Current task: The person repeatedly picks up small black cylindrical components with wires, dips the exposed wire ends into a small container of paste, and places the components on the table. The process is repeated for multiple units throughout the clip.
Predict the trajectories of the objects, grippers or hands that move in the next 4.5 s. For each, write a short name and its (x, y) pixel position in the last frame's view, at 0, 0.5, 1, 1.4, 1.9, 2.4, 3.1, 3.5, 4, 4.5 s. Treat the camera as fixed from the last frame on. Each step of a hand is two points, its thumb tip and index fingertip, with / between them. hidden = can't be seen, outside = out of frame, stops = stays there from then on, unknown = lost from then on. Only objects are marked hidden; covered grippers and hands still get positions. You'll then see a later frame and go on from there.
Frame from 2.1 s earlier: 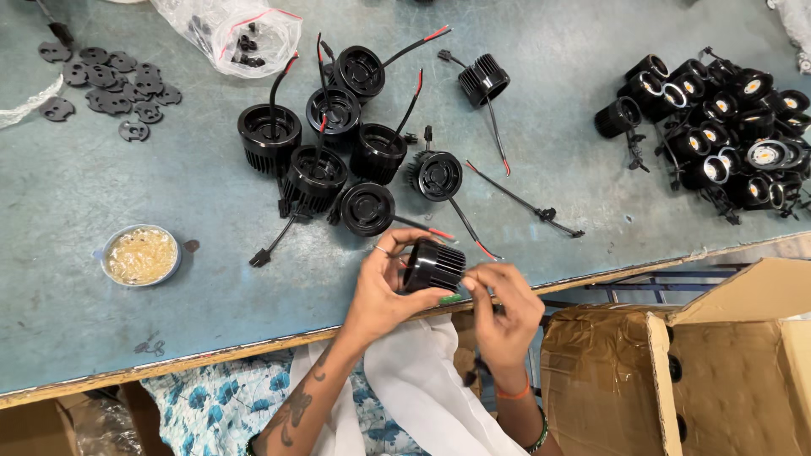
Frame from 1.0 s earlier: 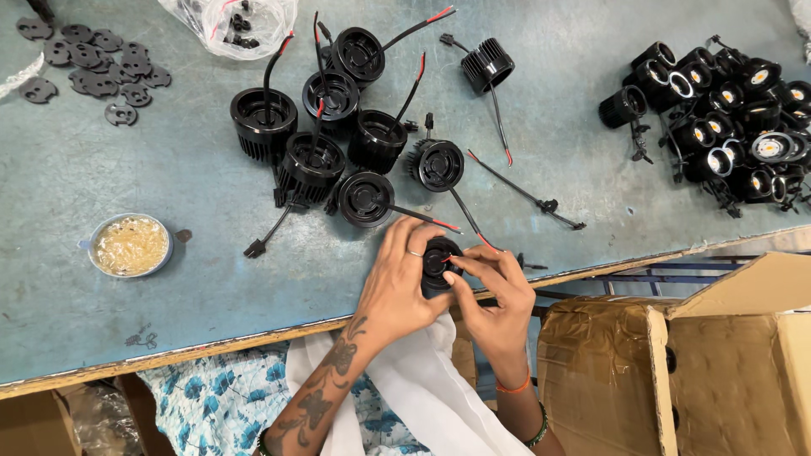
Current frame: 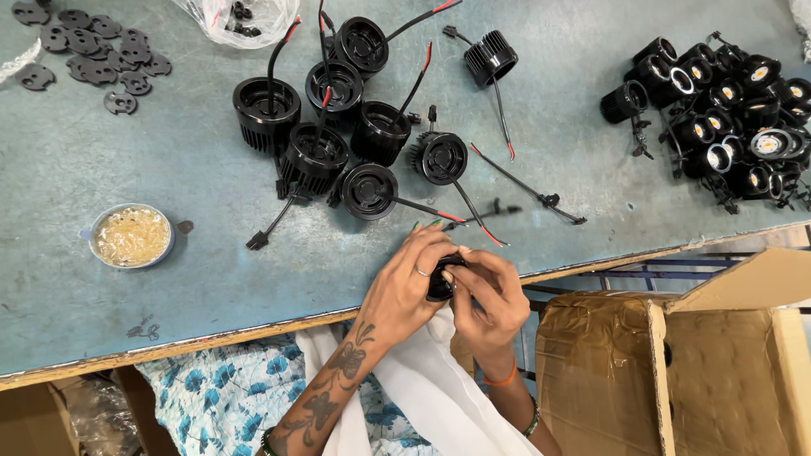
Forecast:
black finned lamp housing with wire: (444, 276) (449, 275) (448, 272) (446, 268) (448, 271) (454, 280) (464, 261) (463, 260) (546, 137) (433, 78)
left hand: (447, 284)/(451, 244) (450, 286)/(450, 244) (450, 280)/(448, 238) (460, 280)/(440, 235) (449, 288)/(447, 238) (444, 284)/(459, 253) (472, 285)/(464, 229) (453, 283)/(464, 216) (467, 276)/(462, 220) (464, 267)/(461, 240)
right hand: (452, 274)/(454, 265) (461, 278)/(456, 271) (465, 265)/(457, 265) (469, 279)/(465, 278) (445, 285)/(456, 267) (455, 279)/(458, 274) (466, 290)/(473, 288) (473, 253)/(477, 233) (568, 124)/(577, 107) (481, 90)/(485, 60)

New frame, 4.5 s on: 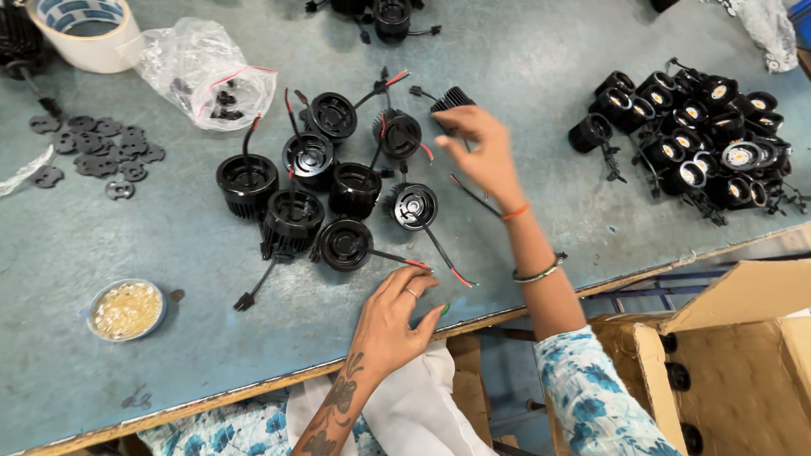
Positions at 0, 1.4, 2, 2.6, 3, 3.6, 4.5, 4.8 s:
black finned lamp housing: hidden (426, 281) (417, 290) (380, 291) (395, 292) (399, 293) stops
black cable with red tip and connector: (484, 203) (507, 223) (546, 260) (530, 294) (488, 308) (477, 307) stops
left hand: (439, 309)/(433, 283) (439, 306)/(413, 245) (431, 308)/(406, 254) (359, 266)/(386, 261) (363, 266)/(402, 260) (371, 272)/(403, 265) (384, 279)/(405, 267) (379, 278)/(402, 266)
right hand: (442, 143)/(441, 118) (470, 202)/(476, 194) (513, 259)/(508, 249) (486, 297)/(489, 284) (454, 310)/(458, 301) (442, 300)/(445, 294) (443, 304)/(440, 291) (455, 313)/(439, 285)

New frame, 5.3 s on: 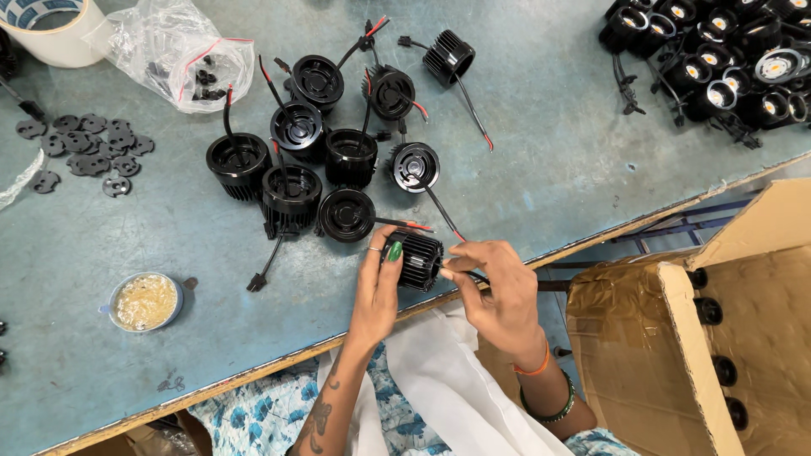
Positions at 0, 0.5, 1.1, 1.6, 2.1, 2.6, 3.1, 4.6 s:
black finned lamp housing: (416, 260) (415, 254) (424, 256) (424, 261) (426, 252) (430, 269) (439, 266) (446, 272)
black cable with red tip and connector: (476, 275) (460, 265) (461, 266) (463, 255) (468, 259) (469, 251) (480, 224) (455, 236)
left hand: (399, 249)/(412, 230) (400, 247)/(407, 224) (435, 269)/(397, 215) (452, 279)/(406, 229) (441, 266)/(411, 225) (440, 283)/(412, 246) (434, 288)/(430, 249) (444, 289)/(433, 242)
right hand: (452, 269)/(457, 250) (450, 267)/(459, 256) (460, 266)/(461, 260) (461, 262)/(458, 246) (464, 256)/(456, 236) (470, 254)/(472, 242) (456, 238)/(452, 227) (468, 272)/(467, 265)

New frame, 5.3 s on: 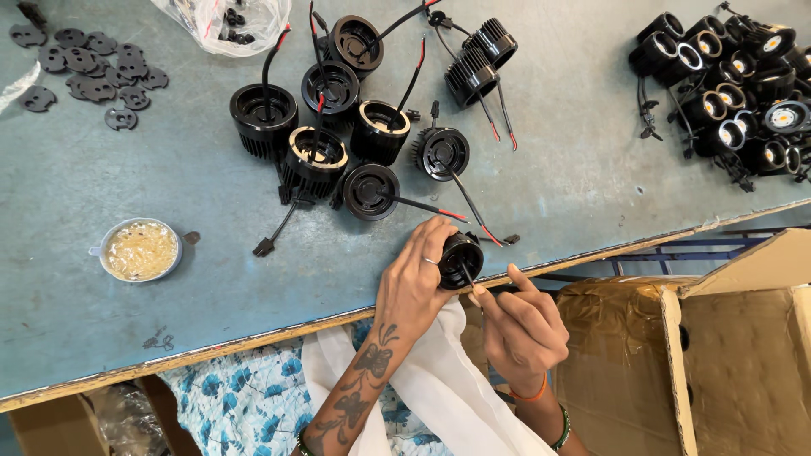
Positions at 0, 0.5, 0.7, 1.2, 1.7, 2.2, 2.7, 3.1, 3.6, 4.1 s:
black finned lamp housing: (459, 260) (446, 255) (443, 253) (415, 259) (381, 285) (373, 284) (370, 288) (360, 294) stops
black cable with red tip and connector: (473, 277) (470, 262) (469, 250) (438, 244) (404, 261) (398, 260) (390, 268) (378, 274) stops
small round container of yellow paste: (141, 250) (141, 250) (141, 250) (141, 250) (141, 250) (141, 250) (148, 254) (281, 274) (296, 285) (297, 287)
left hand: (466, 280)/(450, 227) (449, 273)/(435, 218) (448, 273)/(433, 214) (337, 297)/(306, 265) (366, 273)/(364, 257) (312, 281)/(304, 266) (179, 263)/(96, 246) (292, 294)/(251, 256) (305, 309)/(271, 266) (305, 309)/(271, 269)
right hand: (490, 302)/(481, 285) (455, 269)/(466, 256) (452, 261)/(464, 242) (424, 244)/(426, 235) (373, 271)/(374, 265) (363, 269)/(366, 262) (357, 274)/(360, 265) (342, 277)/(345, 274) (335, 280)/(338, 280) (335, 280)/(335, 280)

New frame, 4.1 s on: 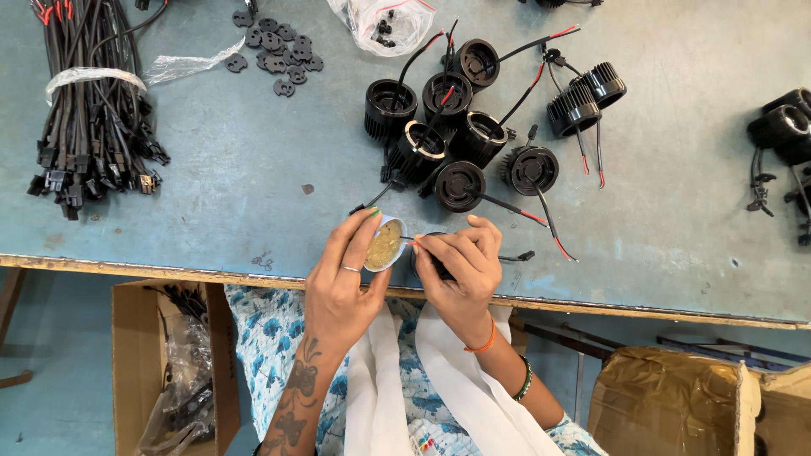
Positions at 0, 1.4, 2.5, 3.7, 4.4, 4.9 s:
black finned lamp housing: (438, 257) (436, 254) (576, 291) outside outside outside
black finned lamp housing with wire: (599, 85) (599, 85) (599, 85) (599, 85) (605, 83) (641, 129)
black cable with red tip and connector: (452, 250) (437, 233) hidden hidden hidden hidden
small round container of yellow paste: (383, 244) (376, 250) (314, 208) (307, 184) (316, 187) (313, 200)
left hand: (387, 261)/(376, 214) (372, 261)/(376, 218) (332, 220)/(302, 177) (325, 195)/(290, 157) (332, 201)/(298, 162) (333, 213)/(297, 172)
right hand: (418, 244)/(421, 241) (406, 240)/(407, 237) (531, 329)/(575, 262) outside (612, 106)/(602, 67) (648, 126)/(665, 105)

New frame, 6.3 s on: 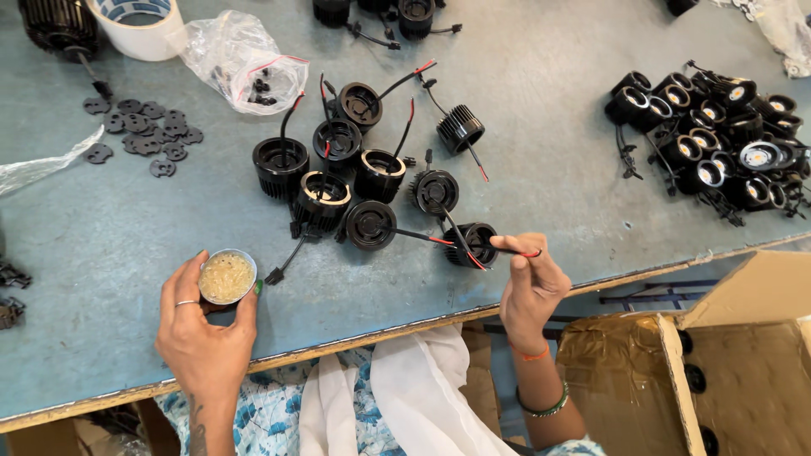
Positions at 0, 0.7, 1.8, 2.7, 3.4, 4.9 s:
black finned lamp housing with wire: (471, 244) (414, 290) (418, 287) (412, 293) stops
small round container of yellow paste: (227, 277) (216, 279) (216, 279) (296, 326) (309, 332) (301, 337)
left hand: (250, 289)/(202, 254) (297, 321)/(264, 298) (270, 308)/(199, 288) (317, 336)/(281, 297) (326, 342)/(293, 303) (308, 347)/(295, 316)
right hand: (512, 254)/(508, 237) (368, 317)/(359, 308) (368, 306)/(366, 305) (348, 308)/(352, 302) (351, 312)/(352, 305) (339, 315)/(339, 311)

